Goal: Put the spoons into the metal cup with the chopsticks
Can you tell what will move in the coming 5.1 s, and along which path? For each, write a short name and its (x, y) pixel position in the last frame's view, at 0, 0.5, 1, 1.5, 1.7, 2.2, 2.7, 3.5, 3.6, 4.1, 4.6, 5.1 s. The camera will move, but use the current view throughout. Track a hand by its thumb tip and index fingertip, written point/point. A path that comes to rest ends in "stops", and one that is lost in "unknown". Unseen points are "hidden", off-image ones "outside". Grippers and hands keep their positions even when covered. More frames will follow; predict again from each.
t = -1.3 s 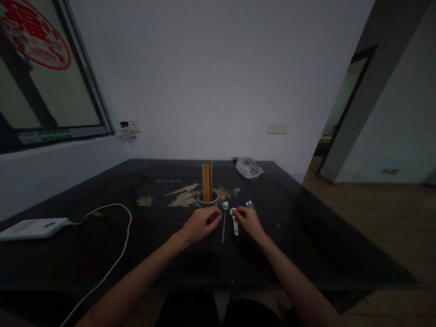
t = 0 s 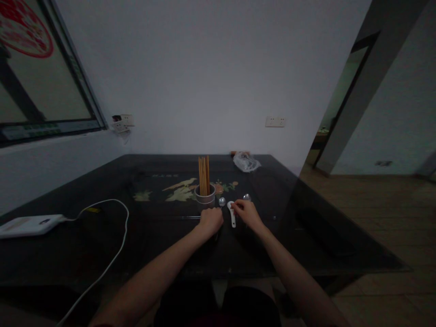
long metal spoon: (221, 212) (220, 210) (224, 208) (227, 198) (221, 191) (195, 167) (187, 172) (197, 182) (198, 182) (200, 186) stops
left hand: (221, 215)/(218, 215) (220, 216)/(218, 216) (223, 211)/(221, 214) (229, 200)/(227, 205) (224, 193)/(223, 195) (196, 174)/(198, 173) (191, 173)/(190, 174) (202, 180)/(200, 182) (201, 180)/(201, 184) (201, 182)/(201, 188) stops
right hand: (231, 204)/(232, 210) (232, 204)/(232, 210) (235, 201)/(234, 207) (238, 200)/(237, 206) (237, 200)/(236, 206) (231, 199)/(230, 204) (207, 206)/(211, 186) (202, 208)/(209, 188) stops

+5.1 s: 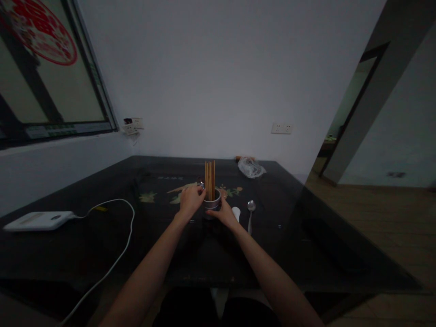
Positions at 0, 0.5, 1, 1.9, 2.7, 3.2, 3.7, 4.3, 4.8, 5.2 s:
long metal spoon: (251, 217) (251, 217) (251, 217) (251, 217) (251, 217) (251, 217) (249, 217) (251, 217) (249, 212) (246, 200)
left hand: (206, 190)/(205, 195) (205, 190)/(203, 196) (198, 185)/(198, 194) (201, 208)/(208, 201) (202, 204)/(205, 197) (203, 222)/(199, 223) (225, 231)/(224, 234) (224, 231)/(224, 233) (221, 229)/(222, 231) (212, 211)/(206, 219)
right hand: (207, 212)/(214, 194) (207, 212)/(214, 194) (207, 212)/(214, 192) (209, 214)/(215, 195) (210, 215)/(215, 193) (230, 203)/(233, 191) (252, 205)/(255, 207) (249, 211)/(255, 209) (247, 206)/(250, 210) (245, 195)/(247, 195)

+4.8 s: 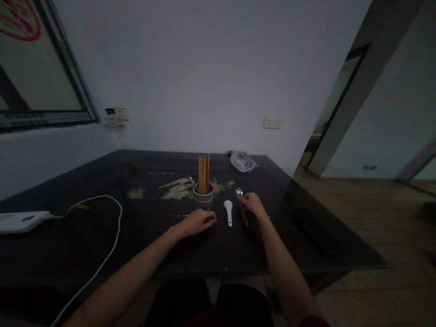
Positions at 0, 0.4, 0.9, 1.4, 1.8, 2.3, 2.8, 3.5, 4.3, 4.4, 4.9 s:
long metal spoon: (242, 204) (240, 192) (238, 191) (236, 187) (225, 174) (211, 174) (209, 178) (211, 174) (208, 182) (207, 183) (204, 185)
left hand: (214, 222)/(215, 224) (205, 205)/(199, 213) (206, 208)/(203, 190) stops
right hand: (239, 199)/(242, 203) (237, 189)/(239, 188) (239, 186)/(241, 187) (238, 183)/(239, 183) (228, 169)/(232, 171) (213, 171)/(217, 172) (207, 172)/(209, 174) (210, 176)/(213, 173) (207, 183)/(209, 178) (206, 185)/(209, 179) (204, 188)/(206, 185)

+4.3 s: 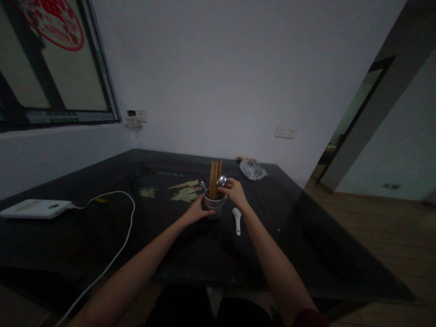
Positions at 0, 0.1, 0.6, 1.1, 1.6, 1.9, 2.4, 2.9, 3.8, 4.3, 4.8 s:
left hand: (214, 213)/(211, 195) (214, 213)/(211, 194) (215, 213)/(212, 195) (214, 213)/(212, 194) (214, 213)/(211, 195) (215, 213)/(212, 194) (214, 213)/(211, 193) (215, 213)/(213, 194) (214, 214)/(212, 194) (202, 220)/(197, 213) (233, 243)/(228, 243)
right hand: (218, 189)/(221, 184) (217, 190)/(220, 185) (214, 193)/(216, 190) (219, 187)/(219, 185) (227, 185)/(225, 186) (224, 185)/(223, 186) (222, 184)/(223, 187) (227, 186)/(226, 186) (239, 205)/(237, 209) (240, 205)/(239, 210) (243, 209)/(242, 211)

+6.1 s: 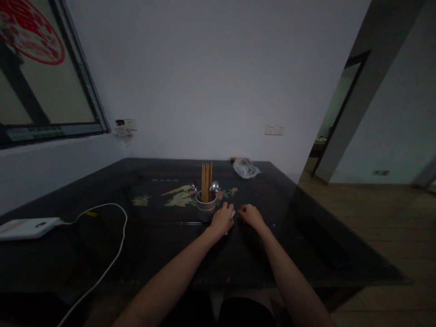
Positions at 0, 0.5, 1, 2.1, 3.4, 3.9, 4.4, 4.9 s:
white ceramic soup spoon: (232, 218) (234, 212) (236, 215) (205, 188) (207, 196) stops
left hand: (231, 219)/(233, 212) (229, 217)/(233, 212) (233, 213)/(234, 213) (203, 184)/(202, 186) (203, 192)/(201, 195) (204, 191)/(205, 185) (206, 192)/(210, 189) (204, 191)/(206, 191)
right hand: (239, 211)/(239, 214) (240, 211)/(241, 213) (247, 209)/(247, 210) (209, 215)/(213, 193) (205, 215)/(211, 196) stops

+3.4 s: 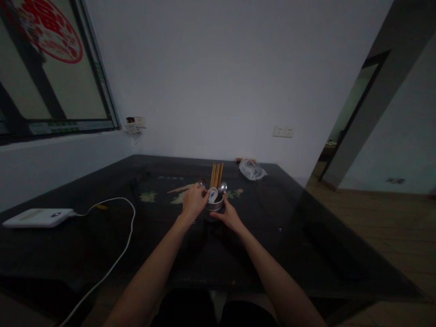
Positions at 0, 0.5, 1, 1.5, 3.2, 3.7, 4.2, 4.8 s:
metal cup with chopsticks: (215, 208) (214, 209) (214, 210) (215, 209) (213, 207) (214, 207) (219, 207) (252, 207)
long metal spoon: (202, 186) (202, 186) (202, 186) (202, 186) (202, 186) (204, 191) (211, 192) (244, 193)
long metal spoon: (221, 192) (221, 192) (221, 192) (221, 192) (221, 192) (222, 193) (228, 193) (260, 194)
white ceramic soup spoon: (213, 196) (215, 197) (215, 198) (213, 198) (211, 198) (211, 198) (218, 198) (250, 199)
left hand: (210, 192)/(207, 195) (211, 191)/(212, 185) (213, 192)/(217, 190) (211, 191)/(213, 191) (210, 212)/(209, 200) (211, 212)/(209, 200) (217, 212)/(214, 200) (247, 215)/(244, 200)
right hand: (211, 215)/(217, 196) (211, 216)/(217, 197) (211, 216)/(217, 198) (211, 216)/(217, 199) (211, 218)/(216, 201) (210, 217)/(216, 201) (217, 218)/(221, 200) (249, 217)/(253, 202)

